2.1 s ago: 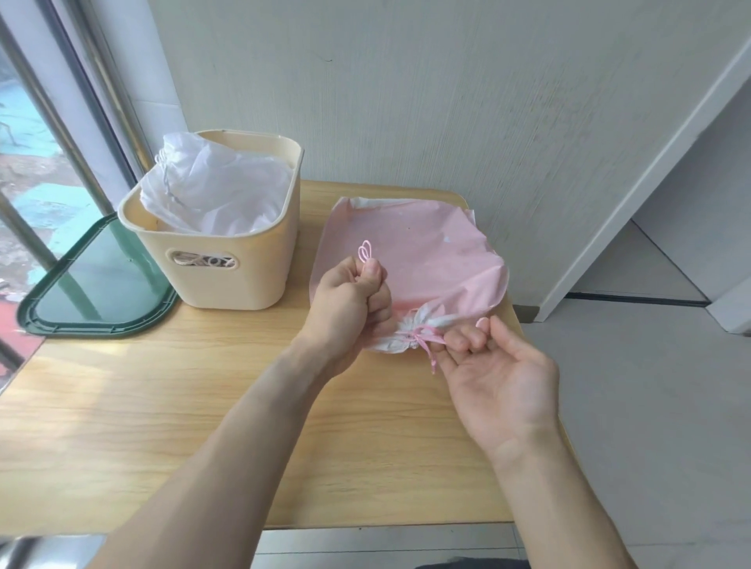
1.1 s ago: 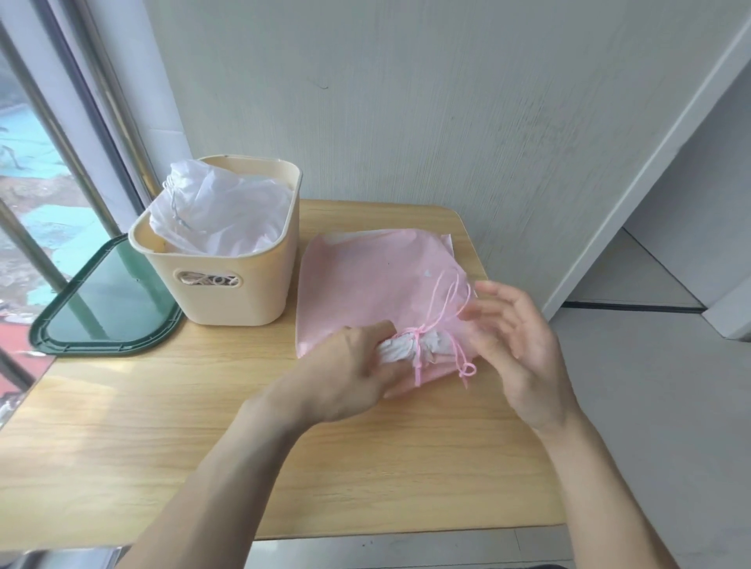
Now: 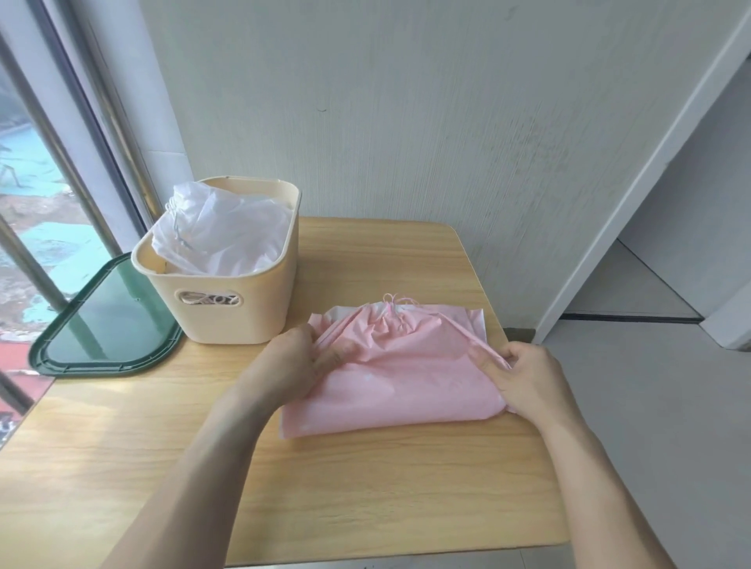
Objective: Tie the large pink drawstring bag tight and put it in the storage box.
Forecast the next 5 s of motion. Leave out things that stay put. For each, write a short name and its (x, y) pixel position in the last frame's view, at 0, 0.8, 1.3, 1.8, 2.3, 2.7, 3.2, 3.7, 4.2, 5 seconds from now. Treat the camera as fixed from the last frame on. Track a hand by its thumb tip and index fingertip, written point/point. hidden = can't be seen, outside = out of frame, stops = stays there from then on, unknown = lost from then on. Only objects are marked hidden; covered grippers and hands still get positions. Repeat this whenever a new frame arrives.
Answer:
pink drawstring bag: (397, 370) (407, 382) (404, 373) (400, 364) (379, 366) (265, 199) (201, 143) (233, 212) (245, 243) (243, 256)
left hand: (358, 346)/(328, 352) (406, 378)/(410, 368) (451, 441)/(398, 395) (395, 373)/(359, 331) (386, 325)/(347, 314) (202, 114)/(172, 59) (136, 134)/(123, 50) (199, 213)/(206, 157) (225, 239)/(221, 248) (217, 256)/(214, 235)
right hand: (469, 349)/(491, 376) (476, 365)/(459, 324) (444, 383)/(436, 368) (452, 345)/(494, 317) (420, 333)/(449, 283) (303, 253)/(339, 99) (240, 206)/(256, 88) (282, 240)/(269, 195) (270, 282)/(268, 236) (266, 289)/(253, 245)

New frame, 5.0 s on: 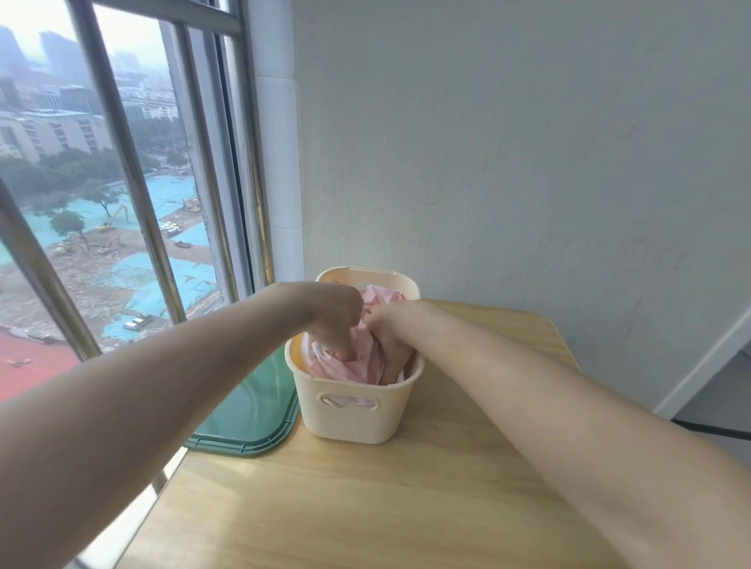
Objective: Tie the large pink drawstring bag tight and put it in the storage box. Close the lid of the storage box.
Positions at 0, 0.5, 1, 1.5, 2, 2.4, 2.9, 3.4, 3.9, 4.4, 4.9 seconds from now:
pink drawstring bag: (363, 346) (367, 345) (361, 357) (345, 347) (358, 343) (370, 338) (395, 379) hidden hidden hidden hidden
green box lid: (249, 405) (249, 405) (249, 405) (250, 375) (243, 329) (283, 222) (367, 322) (378, 331) (391, 348) (444, 361) (456, 377)
cream storage box: (354, 381) (354, 381) (354, 381) (354, 381) (354, 381) (354, 381) (354, 381) (367, 405) (377, 420) (433, 423) (449, 443)
left hand: (348, 349)/(342, 325) (326, 389)/(356, 301) (325, 381)/(340, 341) (307, 433)/(268, 373) (233, 318)/(237, 326) (230, 218)/(218, 212) (306, 308)/(299, 325) (323, 315)/(310, 342) (329, 319)/(325, 334) (359, 324)/(379, 323) (352, 313)/(349, 336)
right hand: (379, 381)/(364, 330) (388, 350)/(357, 300) (385, 371)/(344, 319) (375, 385)/(347, 297) (390, 378)/(366, 292) (399, 376)/(377, 293) (392, 323)/(425, 299) (416, 342)/(416, 345) (418, 370)/(425, 368) (488, 294)/(491, 317) (490, 314)/(482, 342)

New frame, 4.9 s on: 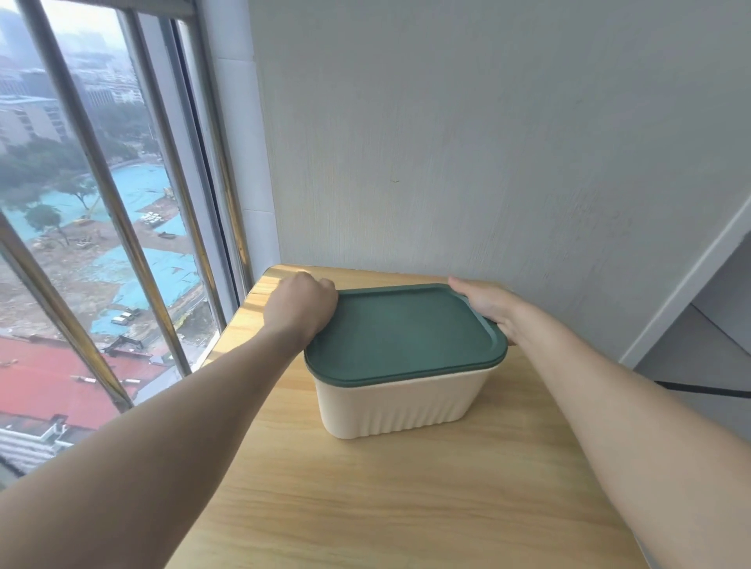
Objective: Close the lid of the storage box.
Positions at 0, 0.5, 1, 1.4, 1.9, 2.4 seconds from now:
green box lid: (402, 332) (411, 340) (412, 338) (417, 337) (421, 328) (436, 280)
cream storage box: (401, 391) (401, 394) (402, 393) (405, 392) (409, 382) (424, 331)
left hand: (314, 283)/(313, 303) (317, 303)/(309, 348) (327, 295)/(319, 331) (324, 305)/(333, 325) (345, 281)/(343, 307) (360, 259)/(365, 269)
right hand: (444, 280)/(439, 306) (484, 309)/(482, 359) (486, 324)/(477, 351) (477, 297)/(463, 327) (480, 295)/(473, 315) (516, 258)/(508, 285)

